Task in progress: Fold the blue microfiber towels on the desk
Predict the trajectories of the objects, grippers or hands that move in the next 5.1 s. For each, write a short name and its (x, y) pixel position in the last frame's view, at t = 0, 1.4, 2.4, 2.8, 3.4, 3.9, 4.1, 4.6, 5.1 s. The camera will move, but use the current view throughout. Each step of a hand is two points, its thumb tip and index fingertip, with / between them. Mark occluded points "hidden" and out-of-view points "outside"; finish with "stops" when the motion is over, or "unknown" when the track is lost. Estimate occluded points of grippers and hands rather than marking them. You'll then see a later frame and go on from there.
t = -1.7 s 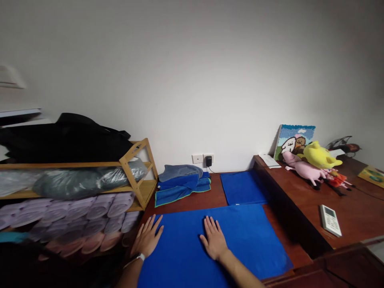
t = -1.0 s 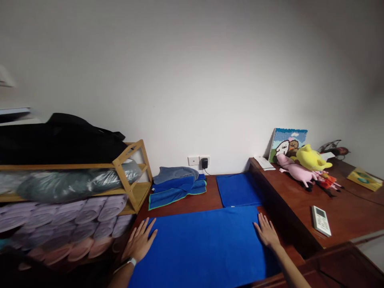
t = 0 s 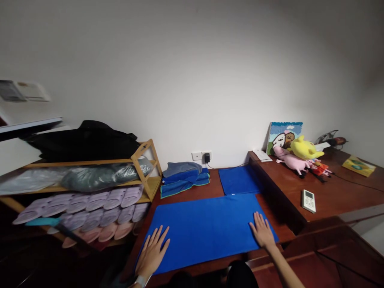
right hand: (251, 224)/(254, 213) (258, 223)/(263, 214) (239, 203)/(242, 196) (250, 201)/(252, 195) (214, 207)/(215, 199) (252, 200)/(252, 193) (252, 199)/(251, 193) (253, 197)/(251, 192) (254, 196)/(251, 192)

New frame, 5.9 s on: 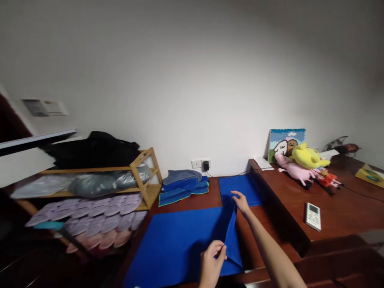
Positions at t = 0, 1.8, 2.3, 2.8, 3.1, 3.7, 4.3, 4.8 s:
blue microfiber towel: (191, 243) (170, 256) (165, 252) (146, 255) (171, 271) (200, 278) outside (212, 281)
right hand: (231, 196)/(230, 193) (155, 223)/(153, 223) (158, 209)/(157, 210) (190, 205)/(189, 203) (219, 221)/(217, 219) (256, 251)/(252, 247) (271, 240)/(266, 229) (274, 269)/(268, 253)

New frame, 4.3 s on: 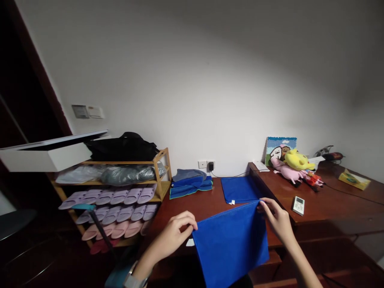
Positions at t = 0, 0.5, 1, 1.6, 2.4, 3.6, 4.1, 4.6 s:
blue microfiber towel: (232, 242) (223, 229) (242, 241) (205, 219) (202, 222) stops
left hand: (195, 223)/(196, 232) (186, 215)/(193, 219) (204, 230)/(210, 236) (179, 236)/(181, 237) (173, 243)/(175, 244) unknown
right hand: (262, 204)/(259, 201) (262, 216)/(260, 212) (266, 197)/(264, 193) (200, 215)/(197, 209) (225, 247)/(226, 234) (218, 205)/(219, 199) (219, 206)/(221, 200) (220, 209)/(221, 202)

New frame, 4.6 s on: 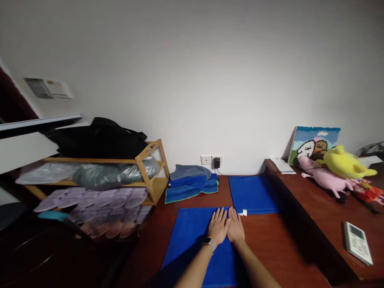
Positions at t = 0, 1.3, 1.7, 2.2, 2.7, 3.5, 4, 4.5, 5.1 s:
left hand: (228, 219)/(226, 210) (189, 220)/(184, 210) (196, 218)/(194, 206) (223, 223)/(221, 210) (186, 219)/(185, 208) (175, 241)/(176, 227) (174, 241)/(176, 226) (173, 239)/(175, 225) (231, 229)/(228, 216)
right hand: (228, 221)/(229, 209) (226, 219)/(229, 210) (226, 218)/(229, 209) (227, 221)/(229, 210) (227, 219)/(229, 209) (226, 218)/(230, 210) (227, 228)/(231, 217) (227, 228)/(230, 216) (228, 231)/(229, 217)

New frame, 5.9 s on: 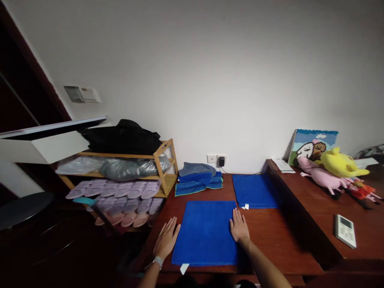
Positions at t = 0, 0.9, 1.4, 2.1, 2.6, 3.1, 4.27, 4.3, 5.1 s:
left hand: (179, 227)/(177, 218) (195, 218)/(195, 209) (223, 232)/(219, 218) (183, 234)/(184, 222) (183, 234)/(184, 222) (214, 235)/(214, 221) (188, 242)/(185, 226) (187, 242)/(185, 226) (232, 251)/(233, 232)
right hand: (230, 219)/(234, 209) (232, 229)/(235, 218) (233, 230)/(235, 219) (233, 232)/(236, 221) (234, 238)/(237, 226) (234, 239)/(236, 227) (234, 246)/(237, 232) (234, 247)/(237, 233) (235, 251)/(235, 234)

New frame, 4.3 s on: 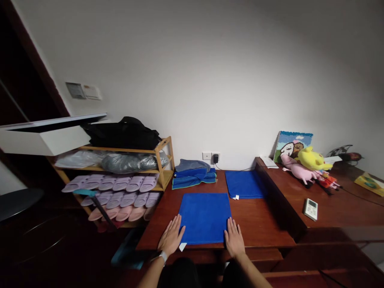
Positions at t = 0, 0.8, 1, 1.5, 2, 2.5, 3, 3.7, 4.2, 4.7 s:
left hand: (184, 227)/(182, 214) (223, 231)/(224, 216) (226, 232)/(226, 218) (182, 231)/(179, 219) (182, 231)/(179, 219) (181, 233)/(178, 221) (189, 222)/(185, 211) (196, 215)/(194, 203) (219, 205)/(218, 195) (184, 203)/(181, 196)
right hand: (225, 229)/(228, 218) (225, 232)/(226, 219) (225, 232)/(226, 220) (226, 232)/(227, 220) (227, 230)/(229, 220) (226, 234)/(229, 223) (225, 211)/(226, 203) (222, 202)/(225, 196) stops

